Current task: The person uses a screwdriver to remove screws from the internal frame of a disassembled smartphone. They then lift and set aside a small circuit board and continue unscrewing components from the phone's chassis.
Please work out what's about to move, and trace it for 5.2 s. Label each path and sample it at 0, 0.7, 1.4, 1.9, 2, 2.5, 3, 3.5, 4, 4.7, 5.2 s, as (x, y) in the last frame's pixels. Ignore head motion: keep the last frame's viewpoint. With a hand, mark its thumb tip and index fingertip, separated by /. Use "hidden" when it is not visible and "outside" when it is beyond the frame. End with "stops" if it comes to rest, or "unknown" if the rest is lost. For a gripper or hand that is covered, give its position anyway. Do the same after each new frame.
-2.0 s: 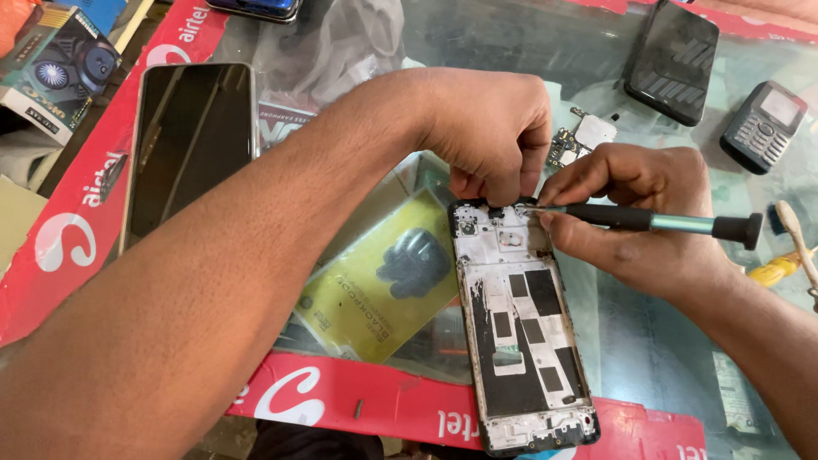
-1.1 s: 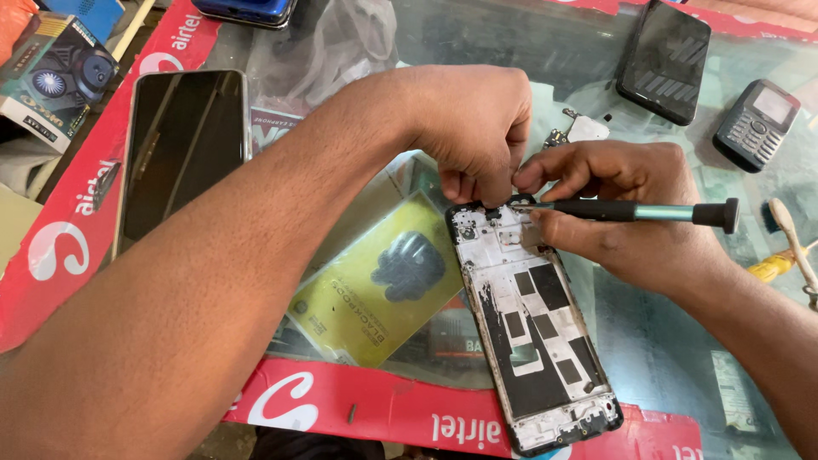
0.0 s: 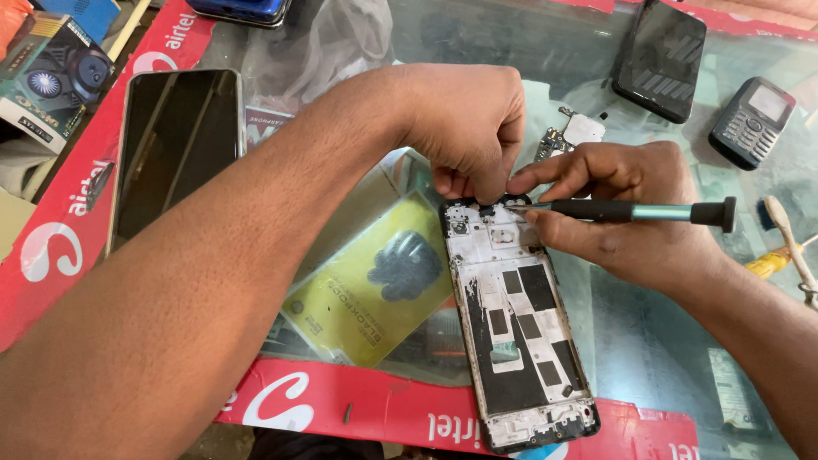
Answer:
black and teal precision screwdriver: (622, 211) (618, 210) (592, 235) (624, 229) (654, 203) (630, 200) (617, 207) stops
disassembled smartphone chassis: (518, 322) (515, 324) (507, 321) (507, 323) (510, 322) (503, 325) (498, 329) stops
right hand: (541, 220)/(554, 213) (536, 222)/(549, 212) (518, 229)/(550, 212) (540, 203)/(567, 189) (561, 192)/(580, 186) (541, 217)/(551, 210) (532, 224)/(539, 214) stops

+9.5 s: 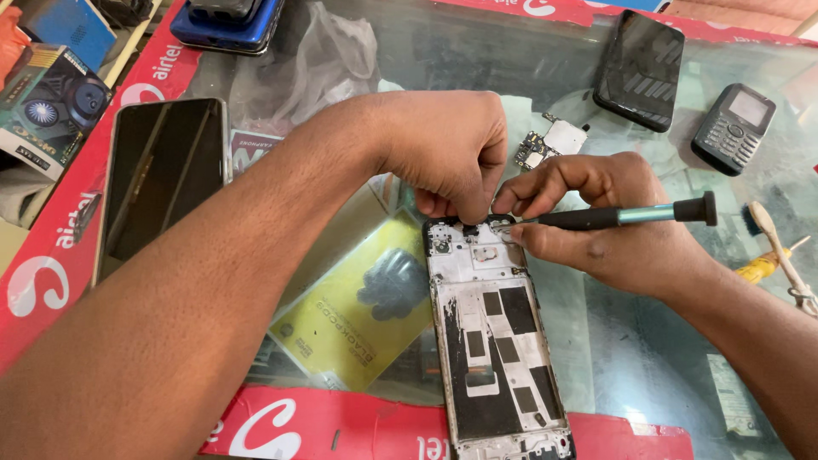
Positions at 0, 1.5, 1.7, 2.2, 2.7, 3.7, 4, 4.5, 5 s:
black and teal precision screwdriver: (608, 217) (608, 216) (603, 220) (614, 211) (634, 197) (610, 206) stops
right hand: (524, 234)/(535, 226) (527, 227)/(537, 221) (524, 228)/(536, 222) (531, 227)/(544, 224) (537, 186)/(553, 177) (535, 230)/(547, 223) stops

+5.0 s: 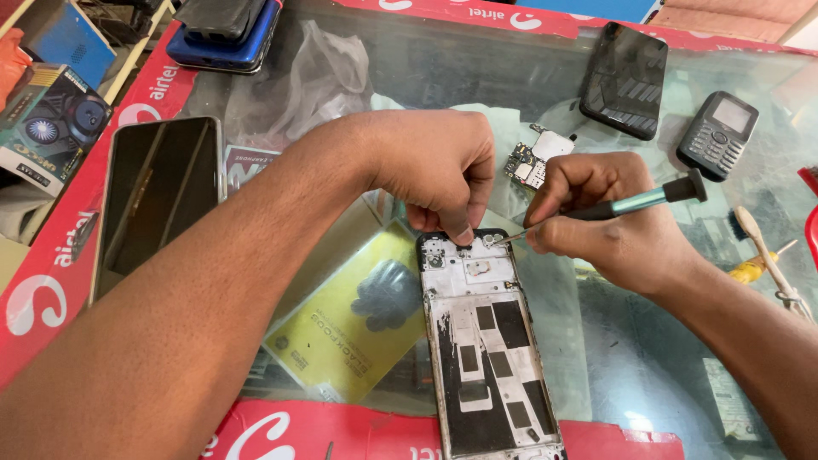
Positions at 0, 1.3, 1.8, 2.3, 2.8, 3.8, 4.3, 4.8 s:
black and teal precision screwdriver: (603, 210) (607, 209) (607, 207) (611, 203) (606, 207) (604, 207) (599, 212) (552, 236)
disassembled smartphone chassis: (489, 355) (491, 355) (491, 354) (491, 354) (489, 355) (489, 355) (489, 356) (470, 348)
right hand: (534, 232)/(544, 231) (534, 234)/(547, 231) (536, 232)/(547, 227) (540, 227)/(552, 222) (535, 229)/(548, 228) (534, 230)/(546, 229) (529, 237)/(539, 231) (483, 258)/(495, 231)

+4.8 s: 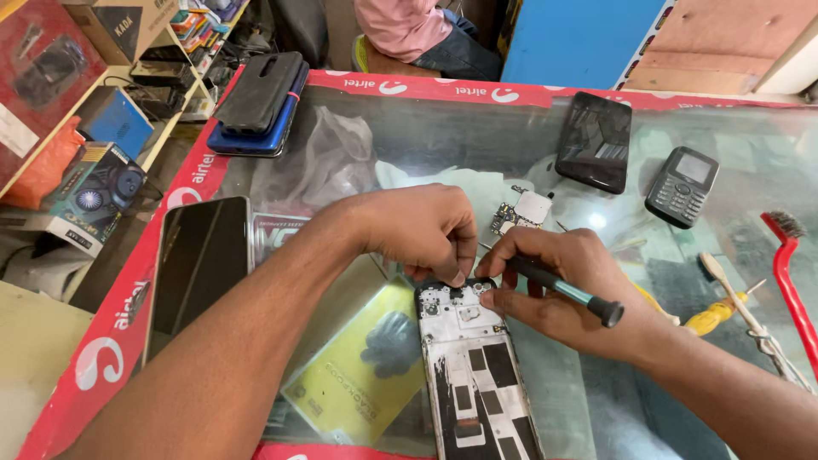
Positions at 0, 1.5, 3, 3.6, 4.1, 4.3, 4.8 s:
black and teal precision screwdriver: (547, 279) (623, 292) (635, 325) (634, 331) (635, 334) (640, 345) (623, 340)
disassembled smartphone chassis: (477, 390) (497, 310) (516, 317) (514, 320) (506, 310) (507, 305) (501, 303)
left hand: (452, 284)/(450, 282) (511, 242)/(499, 192) (531, 280)/(509, 273) (528, 289)/(508, 273) (518, 281)/(499, 271) (529, 279)/(504, 264) (511, 271)/(491, 256)
right hand: (484, 301)/(494, 275) (535, 280)/(594, 240) (591, 294)/(623, 277) (584, 295)/(615, 281) (579, 298)/(612, 293) (590, 314)/(628, 301) (571, 303)/(613, 282)

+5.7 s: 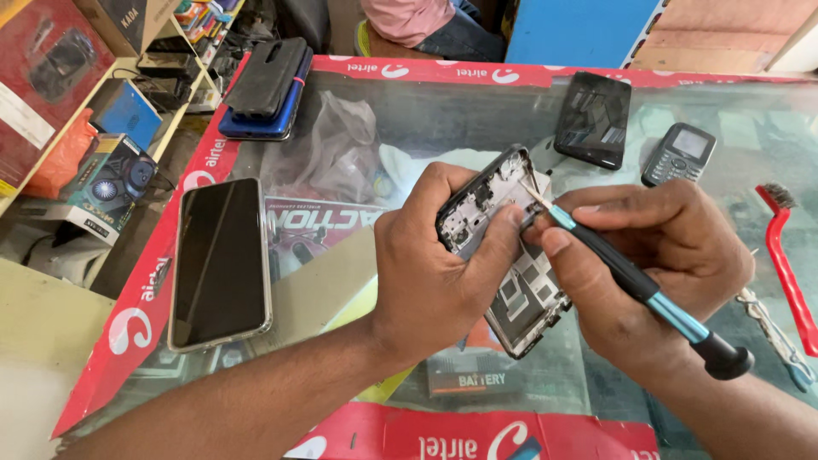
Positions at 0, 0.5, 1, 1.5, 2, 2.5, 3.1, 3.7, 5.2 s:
black and teal precision screwdriver: (631, 277) (631, 287) (631, 300) (642, 301) (640, 313) (644, 304) (662, 318) (676, 296) (661, 319)
disassembled smartphone chassis: (506, 254) (505, 267) (502, 269) (502, 269) (499, 269) (500, 268) (504, 275) stops
left hand: (511, 209)/(485, 201) (513, 229)/(487, 218) (510, 238)/(488, 227) (510, 241)/(488, 229) (512, 243)/(490, 232) (507, 244)/(485, 233) (510, 253)/(491, 240) stops
right hand: (560, 229)/(600, 220) (556, 240)/(585, 233) (556, 249)/(588, 244) (557, 250)/(590, 242) (558, 263)/(592, 252) (557, 245)/(592, 245) (572, 256)/(606, 255) (578, 247)/(607, 247) (572, 265)/(611, 262)

